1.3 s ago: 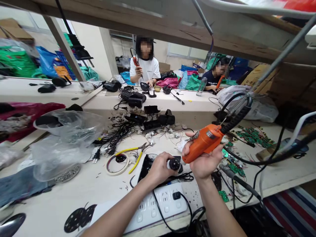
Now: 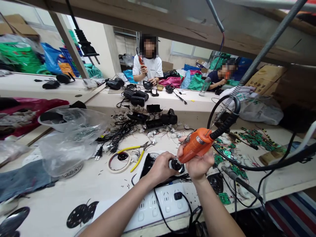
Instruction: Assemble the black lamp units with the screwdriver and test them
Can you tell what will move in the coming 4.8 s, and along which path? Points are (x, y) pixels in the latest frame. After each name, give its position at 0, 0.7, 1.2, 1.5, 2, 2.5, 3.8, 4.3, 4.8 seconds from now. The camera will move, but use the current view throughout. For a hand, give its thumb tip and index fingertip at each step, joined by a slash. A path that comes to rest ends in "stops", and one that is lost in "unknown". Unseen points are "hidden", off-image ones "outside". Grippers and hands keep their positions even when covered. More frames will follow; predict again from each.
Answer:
orange electric screwdriver: (196, 145) (201, 145) (232, 153) (228, 152) (219, 152) (216, 152) (221, 148) (208, 144) (195, 143)
round black lens cap: (175, 164) (176, 163) (153, 151) (152, 154) (131, 162) (105, 213) hidden hidden hidden
left hand: (178, 173)/(177, 162) (181, 172)/(180, 159) (157, 155)/(152, 146) (155, 158)/(150, 149) (136, 167)/(132, 157) (107, 225)/(116, 199) (189, 151)/(187, 151) (179, 171)/(178, 162) (178, 166)/(174, 159)
right hand: (209, 146)/(185, 140) (218, 147)/(190, 139) (249, 159)/(213, 143) (243, 160)/(209, 142) (237, 162)/(208, 144) (237, 168)/(216, 141) (232, 154)/(208, 142) (219, 149)/(198, 138) (205, 146)/(186, 141)

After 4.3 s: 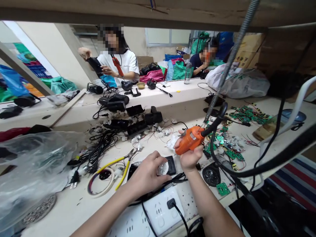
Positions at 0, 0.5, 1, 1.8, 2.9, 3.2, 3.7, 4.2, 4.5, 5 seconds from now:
orange electric screwdriver: (190, 140) (177, 142) (188, 144) (186, 146) (185, 148) (180, 148) (174, 149) (170, 147) (164, 148) (160, 148)
left hand: (169, 176)/(167, 165) (166, 171)/(162, 163) (168, 169)/(165, 164) (165, 169)/(165, 164) (167, 171)/(170, 164) (168, 171)/(169, 162) (169, 168)/(169, 164) (165, 169)/(165, 163) (164, 171)/(164, 165) (162, 170)/(163, 164)
right hand: (202, 144)/(180, 135) (188, 144)/(169, 142) (200, 147)/(178, 139) (200, 150)/(177, 141) (201, 151)/(172, 143) (195, 150)/(168, 144) (189, 150)/(163, 145) (185, 145)/(155, 146) (178, 147)/(150, 149) (172, 150)/(148, 149)

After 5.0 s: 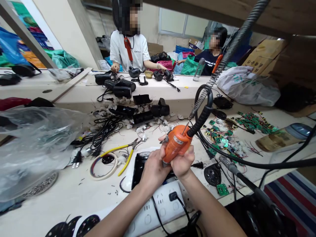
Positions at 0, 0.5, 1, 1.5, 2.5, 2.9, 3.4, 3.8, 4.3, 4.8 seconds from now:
orange electric screwdriver: (176, 143) (171, 140) (162, 133) (163, 132) (191, 140) (191, 140) (189, 140) (180, 135) (181, 134) (197, 136)
left hand: (166, 164)/(167, 158) (166, 164)/(167, 157) (167, 164)/(166, 157) (168, 162)/(166, 152) (173, 163)/(169, 159) (173, 164)/(169, 159) (172, 163)/(169, 160) (174, 164)/(169, 159) (173, 164)/(168, 158) (170, 163)/(170, 158)
right hand: (192, 146)/(161, 142) (186, 142)/(155, 139) (178, 127)/(148, 137) (179, 125)/(153, 138) (213, 138)/(176, 142) (211, 137)/(175, 142) (210, 139)/(173, 142) (198, 130)/(166, 137) (195, 128)/(166, 138) (218, 137)/(181, 135)

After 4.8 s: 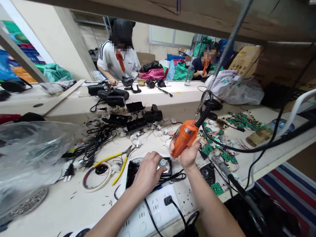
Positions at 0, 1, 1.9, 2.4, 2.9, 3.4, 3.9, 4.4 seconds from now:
orange electric screwdriver: (184, 138) (197, 152) (180, 152) (181, 153) (191, 139) (192, 139) (213, 138) (201, 132)
white LED board with small motor: (164, 165) (153, 156) (147, 162) (148, 163) (155, 167) (166, 166) (167, 167) (164, 166)
left hand: (165, 166)/(164, 162) (153, 157)/(153, 150) (141, 169)/(146, 154) (142, 169)/(147, 155) (153, 171)/(157, 159) (164, 165)/(162, 165) (168, 173)/(172, 157) (170, 173)/(164, 162)
right hand: (202, 137)/(171, 138) (219, 157)/(180, 146) (198, 155)/(167, 146) (199, 155)/(168, 147) (209, 143)/(180, 133) (208, 142)/(182, 137) (234, 143)/(202, 132) (213, 137)/(196, 128)

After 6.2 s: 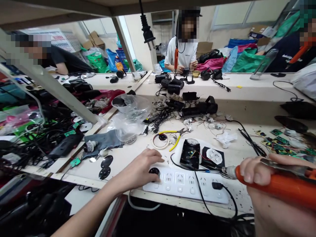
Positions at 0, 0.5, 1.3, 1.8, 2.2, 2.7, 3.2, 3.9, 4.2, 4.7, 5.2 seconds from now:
orange electric screwdriver: hidden hidden outside (288, 134) (276, 133) (270, 131) (262, 132) (261, 134) (272, 139) (269, 137) (254, 129)
round black lens cap: (154, 172) (155, 173) (215, 153) stops
left hand: (164, 179)/(169, 163) (155, 179)/(160, 167) (218, 161)/(220, 149) (216, 160)/(216, 154) (215, 160)/(217, 154) (216, 162)/(219, 153) (216, 165)/(216, 154) stops

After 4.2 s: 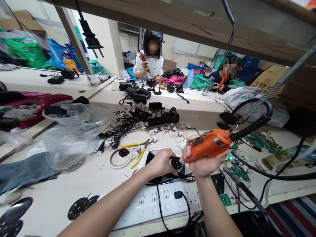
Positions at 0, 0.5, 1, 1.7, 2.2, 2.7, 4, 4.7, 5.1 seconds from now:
orange electric screwdriver: (207, 145) (206, 144) (196, 139) (196, 138) (194, 145) (194, 139) (196, 137) (194, 135) (193, 136)
right hand: (232, 150)/(189, 141) (225, 149)/(192, 141) (213, 140)/(182, 138) (213, 134)/(182, 139) (215, 148)/(178, 144) (213, 135)/(178, 140) (213, 134)/(181, 136) (210, 128)/(179, 136) (214, 132)/(178, 137)

